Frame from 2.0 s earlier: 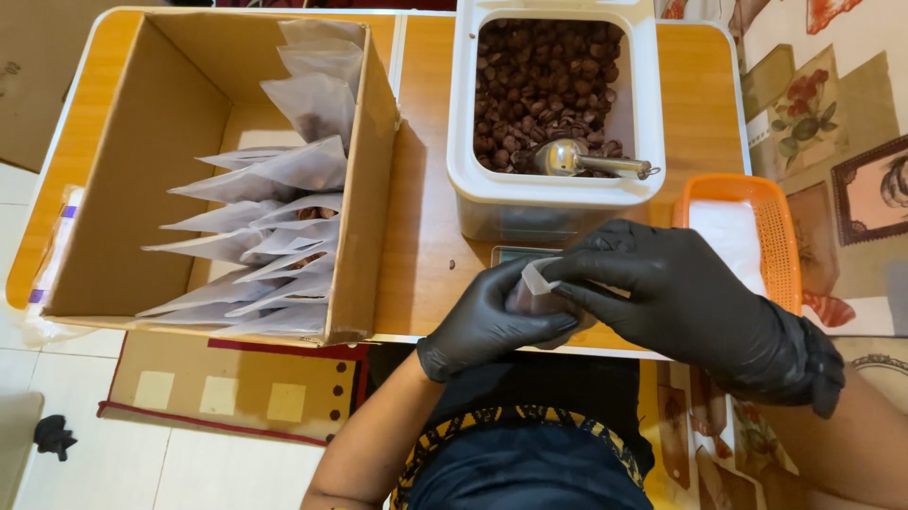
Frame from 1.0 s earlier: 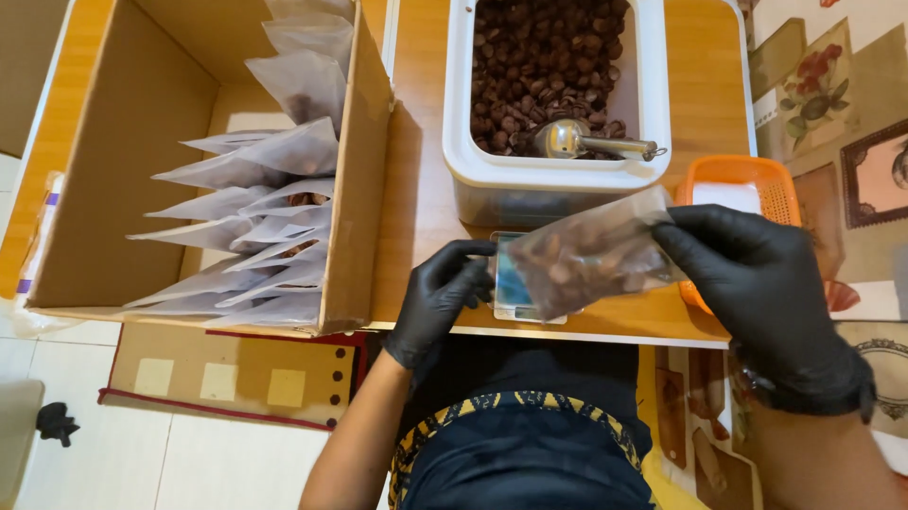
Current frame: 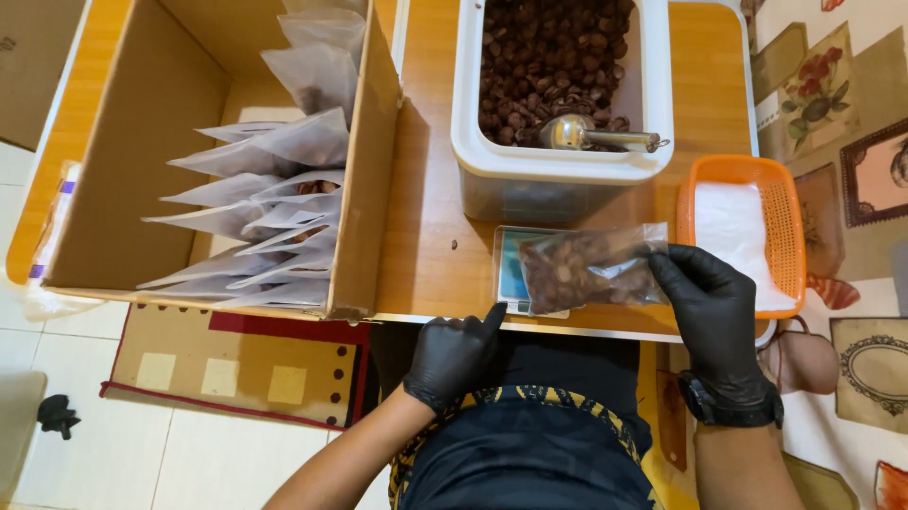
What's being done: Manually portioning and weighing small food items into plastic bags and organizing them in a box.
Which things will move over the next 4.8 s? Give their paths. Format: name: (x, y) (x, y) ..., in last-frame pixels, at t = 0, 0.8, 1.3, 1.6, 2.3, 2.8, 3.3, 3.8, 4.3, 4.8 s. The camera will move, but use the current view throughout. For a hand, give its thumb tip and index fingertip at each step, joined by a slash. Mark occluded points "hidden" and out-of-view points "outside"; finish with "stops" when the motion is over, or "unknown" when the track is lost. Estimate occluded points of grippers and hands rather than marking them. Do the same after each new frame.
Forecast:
translucent plastic bag of brown food pieces: (590, 269) (616, 257) (590, 263) (592, 258) (572, 266) (561, 267) stops
left hand: (483, 330)/(502, 304) (499, 328)/(503, 307) (476, 270)/(480, 254) (481, 263)/(477, 241) (495, 262)/(490, 247) (487, 262)/(481, 246) (477, 267)/(477, 235) (479, 270)/(479, 242) (482, 275)/(483, 246) (555, 310)/(544, 256)
right hand: (654, 263)/(657, 248) (678, 255)/(683, 245) (647, 257)/(649, 250) (647, 248)/(650, 243) (622, 259)/(627, 255) (638, 256)/(639, 247) (653, 252)/(655, 243) (643, 261)/(639, 252) (622, 272)/(621, 265) (594, 260)/(599, 256)

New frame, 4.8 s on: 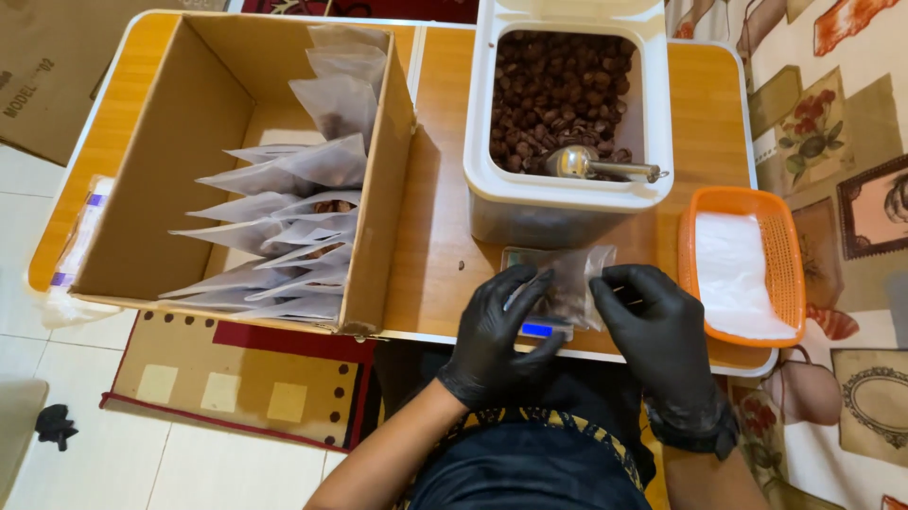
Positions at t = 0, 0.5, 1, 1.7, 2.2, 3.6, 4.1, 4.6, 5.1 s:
translucent plastic bag of brown food pieces: (565, 288) (554, 296) (562, 304) (563, 321) (572, 319) (561, 319) (573, 308) (577, 305) (576, 322)
left hand: (560, 328)/(550, 276) (557, 318)/(548, 260) (559, 344)/(554, 280) (540, 310)/(543, 294) (523, 267)/(517, 256) (579, 262)/(572, 253) (575, 269)/(562, 212) (559, 277)/(565, 238) (548, 305)/(538, 290)
right hand: (598, 281)/(603, 277) (590, 304)/(591, 282) (536, 357)/(546, 292) (539, 345)/(548, 302) (564, 347)/(568, 293) (540, 353)/(548, 334) (550, 342)/(560, 316) (553, 341)/(561, 306) (561, 356)/(561, 310)

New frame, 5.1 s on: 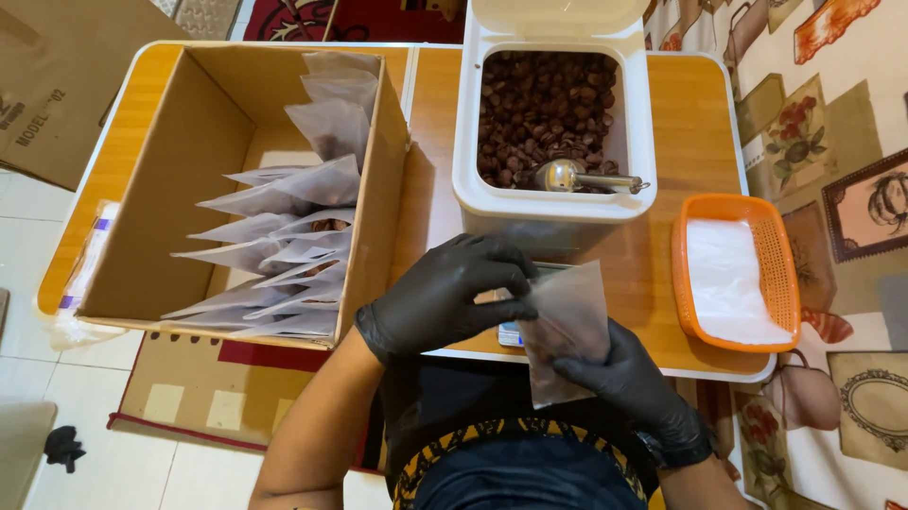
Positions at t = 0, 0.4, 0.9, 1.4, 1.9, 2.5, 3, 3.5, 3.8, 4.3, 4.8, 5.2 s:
translucent plastic bag of brown food pieces: (565, 333) (564, 348) (575, 341) (587, 304) (548, 320) (533, 320) (538, 344) (516, 330) (516, 329) (508, 319) (530, 336) (533, 335)
left hand: (535, 317)/(525, 302) (525, 334)/(508, 321) (522, 347)/(529, 329) (557, 314)/(525, 225) (537, 319)/(533, 284) (509, 310)/(515, 288) (531, 322)/(534, 297) (525, 318)/(521, 304) (521, 320)/(515, 304) (523, 311)/(518, 298) (554, 358)/(544, 307) (558, 349)/(550, 312)
right hand: (555, 366)/(554, 320) (563, 383)/(556, 339) (566, 379)/(559, 338) (552, 351)/(569, 306) (592, 296)/(605, 281) (587, 283)/(593, 277) (522, 288)/(526, 275) (503, 278)/(513, 273) (490, 287)/(511, 276) (499, 279)/(514, 280) (516, 267)/(532, 273) (525, 269)/(531, 269)

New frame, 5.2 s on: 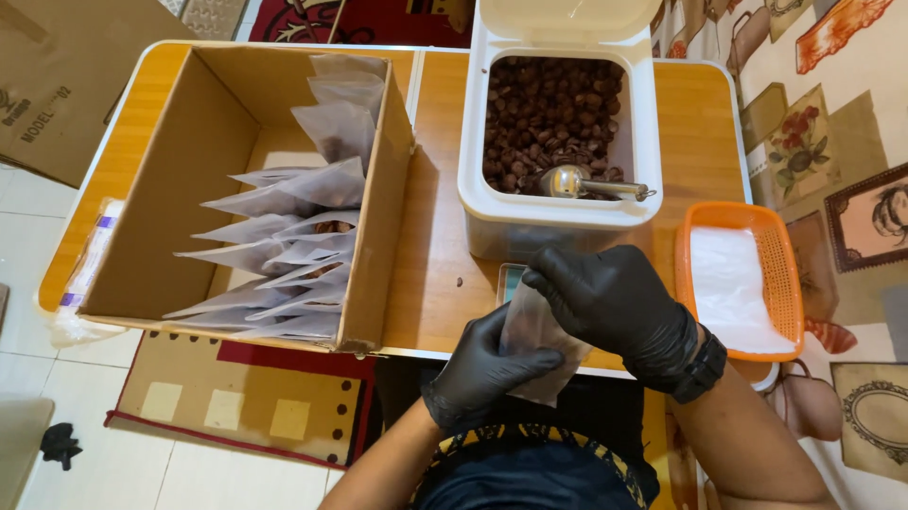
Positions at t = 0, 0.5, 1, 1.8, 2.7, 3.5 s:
translucent plastic bag of brown food pieces: (542, 340) (540, 329) (529, 332) (551, 324) (545, 341) (537, 339)
left hand: (567, 355)/(559, 317) (556, 329)/(544, 305) (559, 359)/(538, 310) (528, 289)/(535, 273) (593, 267)/(555, 266) (588, 250)/(569, 247)
right hand: (535, 274)/(541, 274) (544, 255)/(547, 238) (567, 289)/(571, 287) (533, 367)/(535, 318) (540, 369)/(538, 340) (529, 368)/(522, 340)

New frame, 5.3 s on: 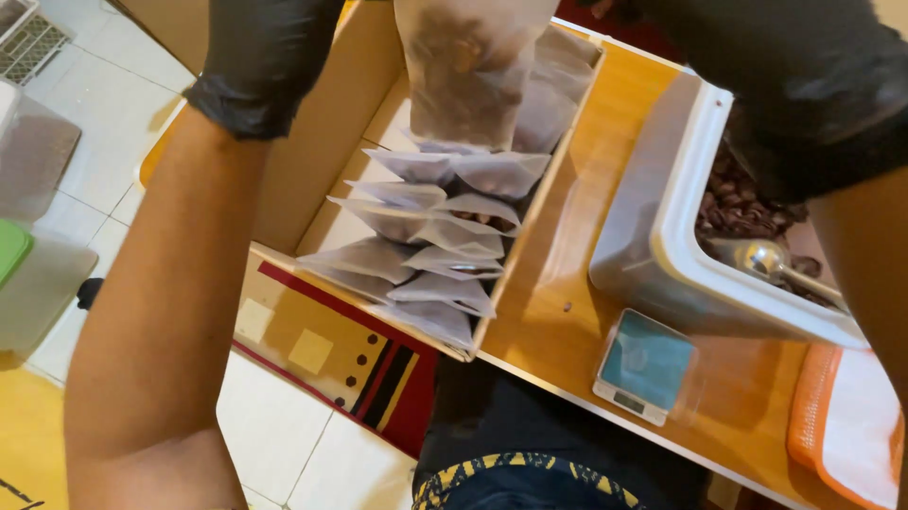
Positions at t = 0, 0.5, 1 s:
translucent plastic bag of brown food pieces: hidden (432, 67) (456, 101)

